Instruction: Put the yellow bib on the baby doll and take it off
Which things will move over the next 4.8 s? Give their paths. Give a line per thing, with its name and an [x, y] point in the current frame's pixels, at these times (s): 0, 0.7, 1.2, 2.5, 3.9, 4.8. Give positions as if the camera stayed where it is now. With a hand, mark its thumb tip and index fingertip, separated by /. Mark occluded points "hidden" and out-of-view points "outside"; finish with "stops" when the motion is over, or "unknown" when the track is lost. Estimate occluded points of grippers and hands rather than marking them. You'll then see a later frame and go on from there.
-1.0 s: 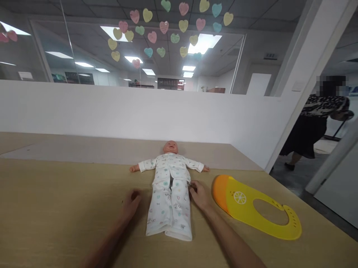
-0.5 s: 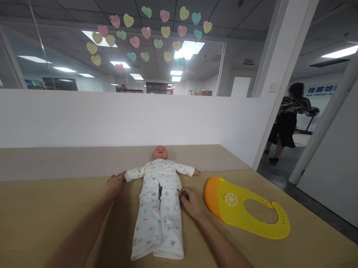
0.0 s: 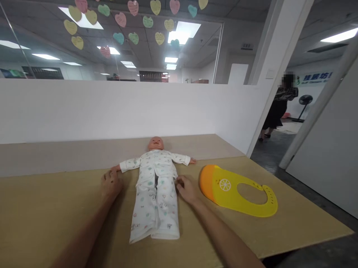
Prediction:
left hand: [118, 179]/[117, 171] [143, 259]/[154, 241] [150, 256]/[163, 230] [163, 250]/[161, 230] [163, 249]/[160, 234] [155, 263]/[165, 250]
right hand: [179, 187]/[175, 182] [179, 187]/[175, 183] [179, 186]/[175, 184] [179, 186]/[175, 184] [230, 201]/[227, 194] [239, 194]/[240, 191]

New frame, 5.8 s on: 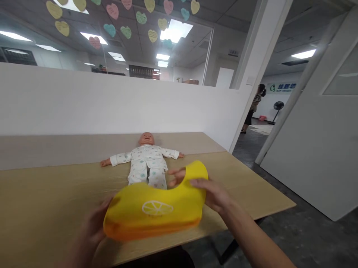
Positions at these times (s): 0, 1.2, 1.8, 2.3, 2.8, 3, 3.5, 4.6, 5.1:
yellow bib with orange pocket: [159, 201] [147, 151] [148, 152] [148, 154] [148, 154] stops
right hand: [189, 182]/[176, 177] [155, 134]/[157, 139] [156, 141]/[155, 142] unknown

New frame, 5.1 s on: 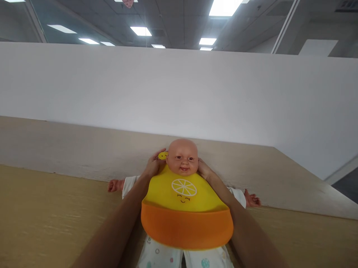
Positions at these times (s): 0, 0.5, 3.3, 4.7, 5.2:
baby doll in white pajamas: [186, 252] [188, 253] [192, 255] stops
left hand: [168, 162]/[166, 148] [167, 157]/[167, 154] [167, 162]/[165, 165] [168, 162]/[166, 163] [169, 161]/[169, 161]

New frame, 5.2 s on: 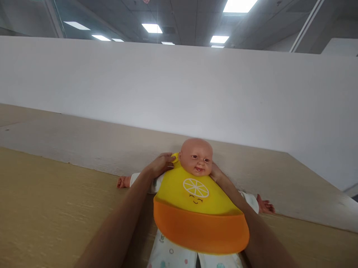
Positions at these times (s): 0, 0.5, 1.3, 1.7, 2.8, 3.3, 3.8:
left hand: [179, 159]/[178, 159] [177, 156]/[174, 160] [180, 157]/[177, 162] [180, 158]/[171, 163] [176, 157]/[175, 160] [177, 156]/[173, 159] [181, 156]/[179, 154]

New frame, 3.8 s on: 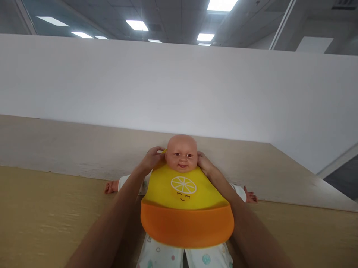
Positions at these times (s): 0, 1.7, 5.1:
yellow bib with orange pocket: [185, 199] [181, 192] [178, 189]
baby doll in white pajamas: [186, 251] [180, 237] [180, 236]
left hand: [170, 155]/[168, 153] [165, 158]/[168, 160] unknown

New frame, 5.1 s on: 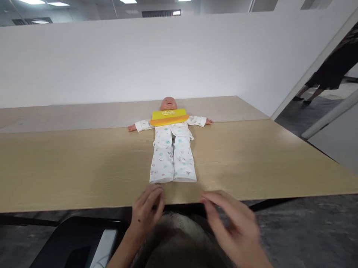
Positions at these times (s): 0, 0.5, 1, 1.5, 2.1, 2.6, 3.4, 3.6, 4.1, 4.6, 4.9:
yellow bib with orange pocket: [169, 117] [169, 117] [169, 117] [169, 117] [169, 117] [169, 117] [169, 117] [169, 117] [169, 117] [170, 121] [170, 130]
baby doll in white pajamas: [171, 134] [171, 134] [171, 134] [171, 134] [171, 134] [171, 134] [171, 134] [171, 134] [171, 134] [173, 137] [174, 149]
left hand: [159, 195]/[164, 191] [168, 191]/[174, 183] [166, 194]/[176, 184] [170, 210]/[183, 193] [143, 147]/[143, 144] [140, 132]/[142, 130] [139, 117]/[140, 117] [149, 112]/[149, 112] [157, 104]/[162, 109] [155, 105]/[162, 108] [154, 111]/[163, 113]
right hand: [211, 214]/[203, 204] [181, 192]/[173, 181] [181, 193]/[174, 184] [185, 204]/[176, 189] [210, 138]/[210, 140] [202, 126]/[205, 126] [203, 111]/[202, 112] [192, 108]/[192, 109] [179, 107]/[178, 111] [181, 106]/[177, 106] [183, 111]/[179, 111]

